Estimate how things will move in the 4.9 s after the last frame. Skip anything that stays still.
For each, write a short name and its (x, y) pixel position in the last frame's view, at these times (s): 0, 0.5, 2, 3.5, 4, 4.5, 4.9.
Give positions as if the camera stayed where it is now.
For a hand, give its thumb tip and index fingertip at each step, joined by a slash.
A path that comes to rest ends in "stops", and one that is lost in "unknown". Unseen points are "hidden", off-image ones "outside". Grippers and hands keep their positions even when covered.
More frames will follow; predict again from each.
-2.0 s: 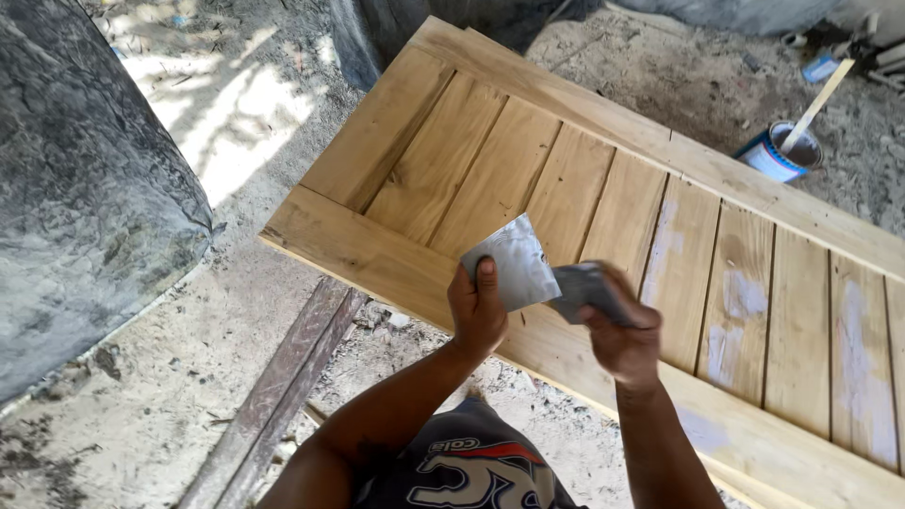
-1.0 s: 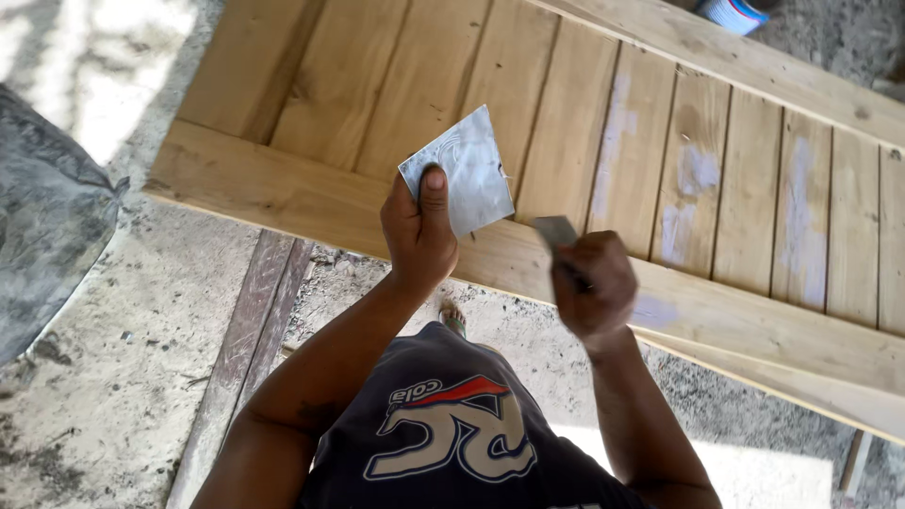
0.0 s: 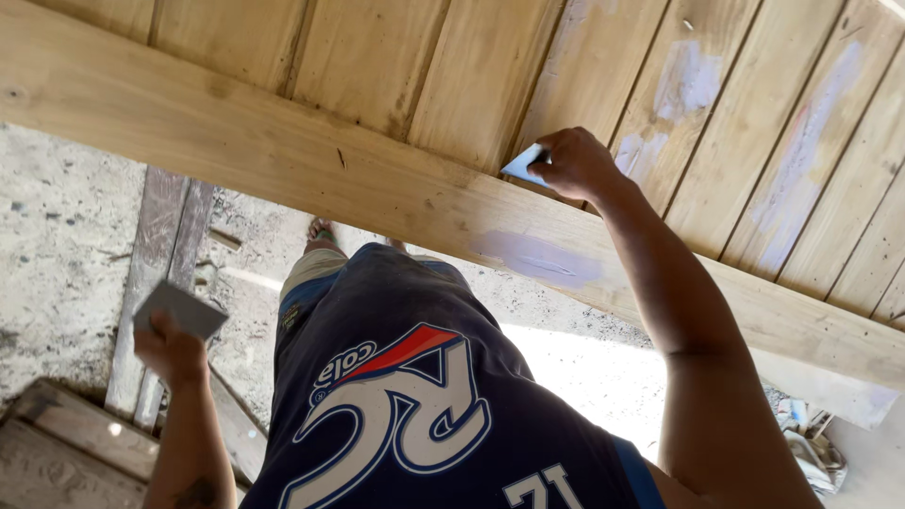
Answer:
flat metal putty scraper: (180, 312) (199, 373) outside outside outside outside outside
flat metal putty scraper: (527, 165) (547, 85) outside outside outside outside outside
left hand: (156, 311)/(176, 315) (176, 373)/(193, 376) outside outside outside outside outside
right hand: (533, 169)/(539, 163) (554, 105)/(567, 95) outside outside outside outside outside

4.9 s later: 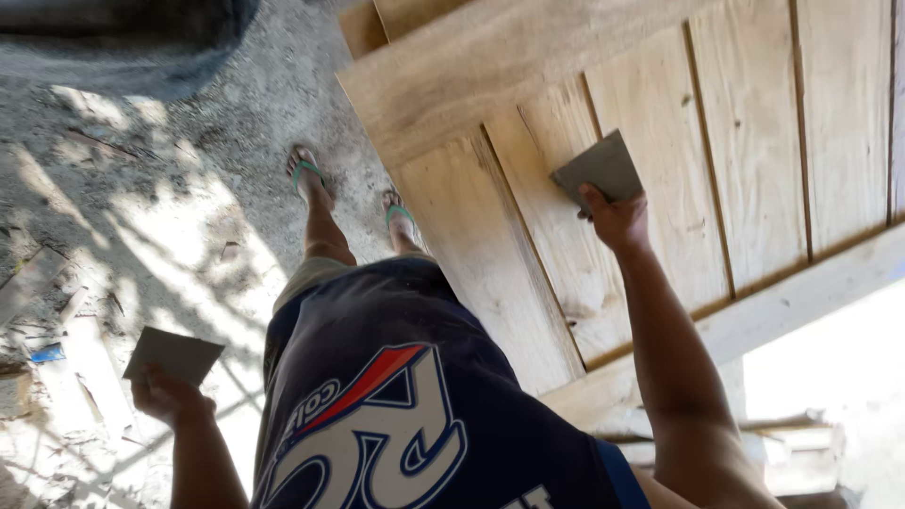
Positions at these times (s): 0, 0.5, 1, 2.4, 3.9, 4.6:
flat metal putty scraper: (172, 358) (162, 293) (192, 366) (164, 283) (207, 281) (200, 281)
flat metal putty scraper: (600, 171) (576, 111) (644, 101) (608, 136) (563, 153) (582, 123)
left hand: (138, 357)/(139, 345) (133, 304)/(140, 291) (161, 364)/(169, 350) (143, 286)/(153, 279) (185, 276)/(194, 272) (179, 278)/(189, 271)
right hand: (584, 184)/(589, 182) (558, 128)/(561, 131) (618, 121)/(614, 117) (589, 157)/(588, 140) (558, 172)/(563, 184) (573, 135)/(594, 122)

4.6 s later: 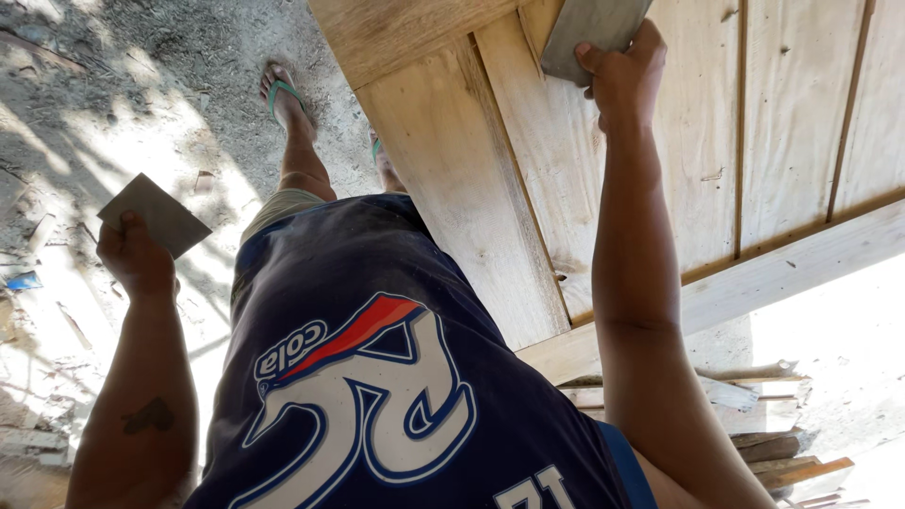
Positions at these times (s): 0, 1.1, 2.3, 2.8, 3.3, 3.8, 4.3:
flat metal putty scraper: (154, 218) (167, 247) (307, 122) (449, 85) (425, 62) (175, 114) (315, 135)
flat metal putty scraper: (594, 31) (602, 88) (571, 68) (635, 88) (631, 90) (592, 68) (570, 33)
left hand: (128, 214)/(140, 206) (141, 246)/(152, 239) (265, 89)/(276, 79) (513, 36)/(523, 24) (500, 49)/(488, 38) (198, 24)/outside (353, 56)/(349, 51)
right hand: (582, 48)/(609, 31) (575, 106)/(582, 96) (558, 86)/(556, 94) (606, 86)/(606, 85) (604, 91)/(602, 90) (574, 90)/(580, 81) (565, 65)/(566, 54)

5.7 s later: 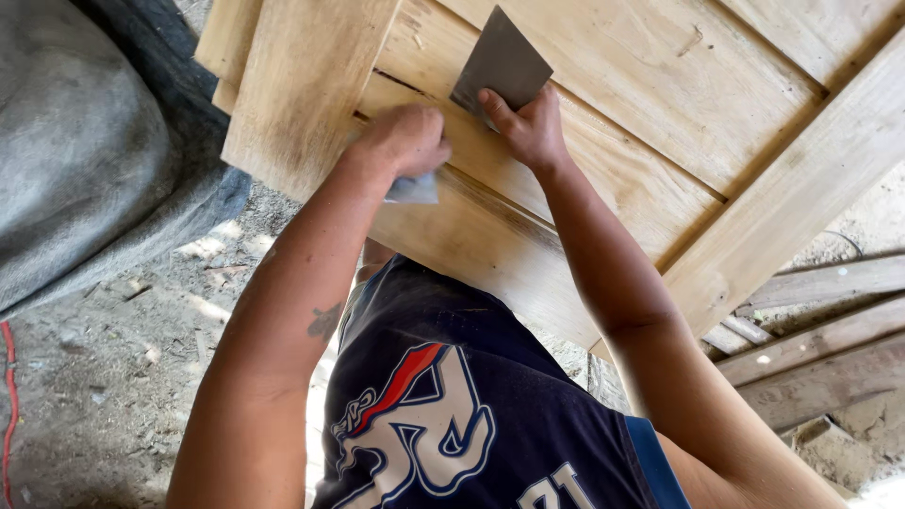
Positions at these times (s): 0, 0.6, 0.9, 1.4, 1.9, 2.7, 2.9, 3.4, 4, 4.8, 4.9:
flat metal putty scraper: (410, 184) (393, 190) (394, 189) (397, 189) (396, 193) (392, 184) (389, 191) (391, 194) stops
flat metal putty scraper: (501, 68) (467, 86) (461, 79) (453, 70) (432, 61) (488, 76) (490, 77) (475, 75) (422, 53) (468, 44) (462, 52)
left hand: (436, 134)/(421, 137) (405, 124)/(406, 102) (407, 124)/(407, 102) (413, 124)/(408, 104) (407, 131)/(405, 115) (402, 124)/(398, 114) (398, 128)/(397, 119) (399, 131)/(399, 124) stops
right hand: (484, 91)/(490, 90) (458, 106)/(471, 110) (455, 97)/(463, 99) (451, 90)/(464, 88) (453, 78)/(477, 63) (485, 103)/(501, 112) (477, 102)/(484, 92) (466, 93)/(473, 93) (437, 67)/(454, 69) (465, 76)/(467, 77) (457, 80)/(464, 85)

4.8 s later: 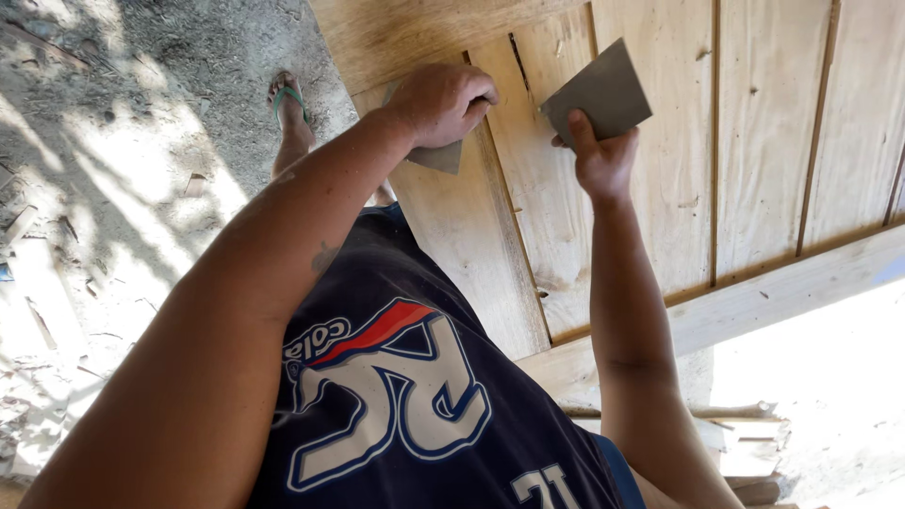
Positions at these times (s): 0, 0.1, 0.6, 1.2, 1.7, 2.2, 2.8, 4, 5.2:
flat metal putty scraper: (433, 150) (433, 153) (434, 152) (432, 151) (434, 147) (432, 150) (432, 152) (438, 149) (470, 128)
flat metal putty scraper: (598, 96) (588, 97) (586, 106) (550, 54) (558, 137) (589, 99) (590, 87) (559, 128) (569, 130)
left hand: (487, 108)/(492, 104) (486, 111)/(491, 107) (489, 109)/(493, 105) (486, 107)/(492, 102) (486, 106)/(492, 101) (486, 108)/(491, 103) (485, 107)/(491, 101) (492, 106)/(502, 92) (511, 113)/(534, 85)
right hand: (576, 115)/(573, 115) (568, 111)/(564, 118) (567, 116)/(568, 121) (553, 82)/(563, 98) (551, 142)/(551, 129) (566, 115)/(566, 119) (568, 106)/(567, 118) (555, 133)/(551, 131) (551, 129)/(553, 129)

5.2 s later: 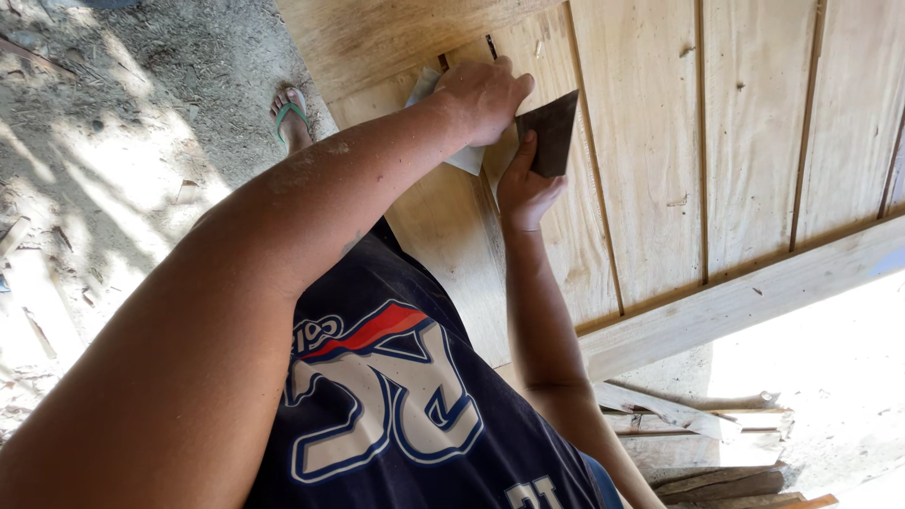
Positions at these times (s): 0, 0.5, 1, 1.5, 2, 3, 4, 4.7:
flat metal putty scraper: (450, 133) (449, 146) (444, 144) (446, 149) (447, 145) (445, 147) (418, 170) (335, 171)
flat metal putty scraper: (550, 131) (559, 109) (555, 133) (559, 112) (562, 87) (557, 84) (535, 85) (520, 117)
left hand: (491, 116)/(512, 87) (491, 120)/(496, 99) (494, 120)/(507, 101) (490, 121)/(497, 106) (494, 108)/(511, 77) (491, 103)/(510, 90) (456, 104)/(470, 96) (341, 75)/(348, 72)
right hand: (531, 131)/(534, 131) (543, 115)/(548, 110) (535, 132)/(534, 136) (541, 113)/(544, 114) (543, 97)/(543, 93) (537, 101)/(538, 110) (540, 84)/(559, 54) (512, 140)/(515, 112)

